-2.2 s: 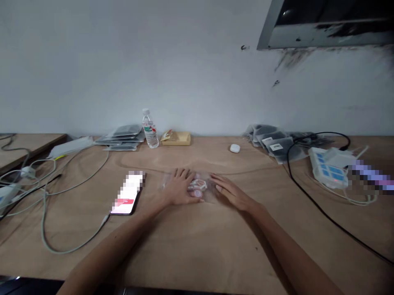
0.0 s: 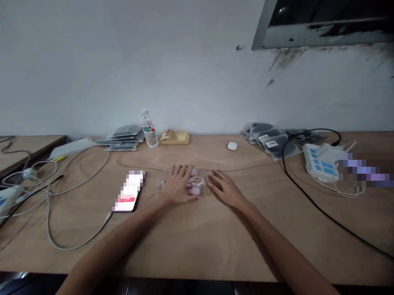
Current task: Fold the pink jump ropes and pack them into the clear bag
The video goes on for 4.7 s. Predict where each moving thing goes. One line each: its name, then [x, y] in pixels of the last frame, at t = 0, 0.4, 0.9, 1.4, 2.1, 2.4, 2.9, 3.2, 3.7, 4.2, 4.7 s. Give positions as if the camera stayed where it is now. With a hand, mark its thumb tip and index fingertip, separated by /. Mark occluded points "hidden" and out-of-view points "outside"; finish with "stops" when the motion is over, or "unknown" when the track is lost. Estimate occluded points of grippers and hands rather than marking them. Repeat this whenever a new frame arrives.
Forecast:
clear plastic bag: [185, 184] [185, 183] [191, 185] [190, 187] [193, 185] [196, 186] [197, 188] [197, 185] [198, 186] [193, 181] [190, 180]
left hand: [201, 199]/[195, 167] [200, 197]/[195, 173] [199, 196]/[196, 174] [187, 176]/[185, 172] [177, 174]/[179, 172] [181, 181]/[181, 172] [186, 188]/[183, 172] [185, 185]/[183, 173] [186, 188]/[183, 174] [178, 169]/[177, 168] [194, 194]/[188, 168]
right hand: [209, 184]/[207, 177] [207, 192]/[201, 178] [200, 199]/[200, 173] [207, 182]/[205, 172] [207, 183]/[204, 171] [207, 182]/[204, 170] [211, 185]/[204, 172] [213, 186]/[206, 172] [212, 183]/[209, 169] [212, 177]/[210, 168] [211, 181]/[207, 183]

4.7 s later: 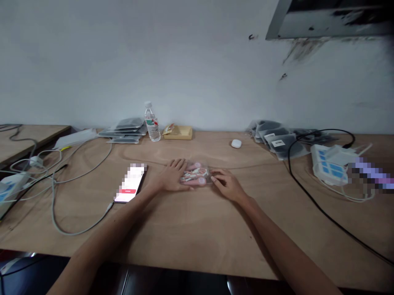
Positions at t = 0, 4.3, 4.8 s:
left hand: [195, 190]/[190, 164] [196, 176]/[197, 167] [201, 195]/[201, 171]

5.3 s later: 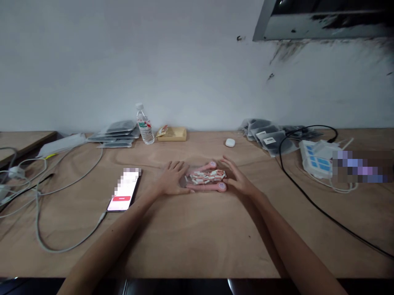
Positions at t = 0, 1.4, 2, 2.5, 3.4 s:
pink and white beaded jump rope: [206, 177] [222, 169] [192, 178] [193, 181] [195, 181]
clear plastic bag: [189, 178] [171, 160] [183, 154] stops
left hand: [193, 193]/[192, 167] [176, 166]/[180, 158] [190, 174]/[192, 165] [191, 187]/[188, 173] [191, 187]/[187, 177]
right hand: [220, 178]/[219, 159] [223, 175]/[220, 167] [190, 189]/[188, 172] [195, 189]/[192, 171] [204, 184]/[202, 173]

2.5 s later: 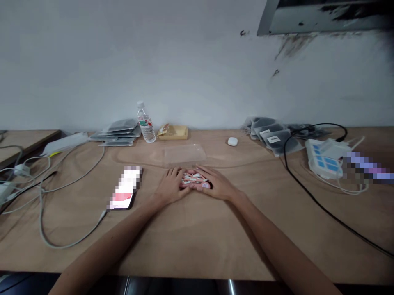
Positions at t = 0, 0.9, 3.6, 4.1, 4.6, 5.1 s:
left hand: [192, 186]/[189, 172] [192, 186]/[188, 175] [199, 185]/[207, 190] [200, 186]/[206, 189] [200, 187]/[206, 188] [196, 181]/[199, 180]
right hand: [197, 188]/[193, 170] [205, 183]/[203, 172] [197, 165]/[180, 164] [196, 165]/[180, 167] [197, 165]/[182, 165] [205, 161]/[198, 160]

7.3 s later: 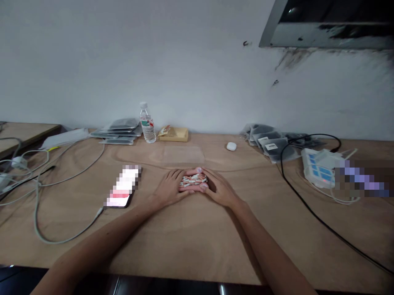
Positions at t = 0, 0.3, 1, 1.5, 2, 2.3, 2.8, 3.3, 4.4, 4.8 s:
pink and white beaded jump rope: [193, 180] [194, 181] [195, 180] [195, 179] [194, 181] [198, 181] [201, 180] [210, 178] [214, 176] [213, 178]
clear plastic bag: [183, 154] [183, 154] [183, 154] [183, 154] [183, 154] [183, 154] [177, 158] [171, 163] [174, 168] [177, 174]
left hand: [193, 191]/[189, 174] [191, 193]/[192, 175] [190, 187]/[193, 172] [189, 187]/[192, 172] [188, 186]/[189, 168] [186, 182]/[185, 162] [180, 171]/[175, 156] [179, 172]/[174, 158] [180, 180]/[177, 158] [178, 186]/[182, 164]
right hand: [202, 185]/[199, 168] [201, 187]/[200, 169] [201, 185]/[201, 168] [202, 184]/[201, 167] [195, 189]/[194, 171] [201, 187]/[197, 171] [204, 190]/[201, 173] [213, 187]/[208, 173] [212, 184]/[215, 172] [210, 188]/[212, 174]

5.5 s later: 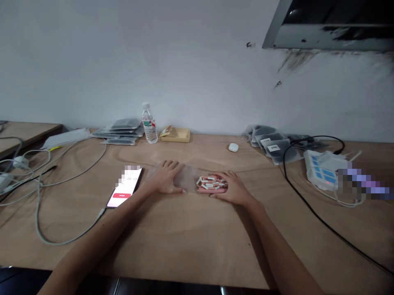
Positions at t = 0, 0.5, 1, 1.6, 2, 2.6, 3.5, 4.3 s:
pink and white beaded jump rope: [212, 184] [209, 184] [204, 182] [206, 183] [206, 183] [197, 182] [194, 184] [190, 184]
left hand: [185, 193]/[186, 167] [186, 197]/[188, 167] [193, 202]/[192, 172] [192, 199]/[191, 171] [193, 198]/[191, 172] [193, 198]/[191, 171] [193, 201]/[194, 173] [194, 201]/[194, 175]
right hand: [211, 195]/[211, 176] [208, 195]/[207, 176] [204, 190]/[203, 172] [219, 184]/[215, 172] [219, 192]/[214, 174] [205, 188]/[201, 171] [203, 195]/[200, 177] [203, 192]/[206, 172]

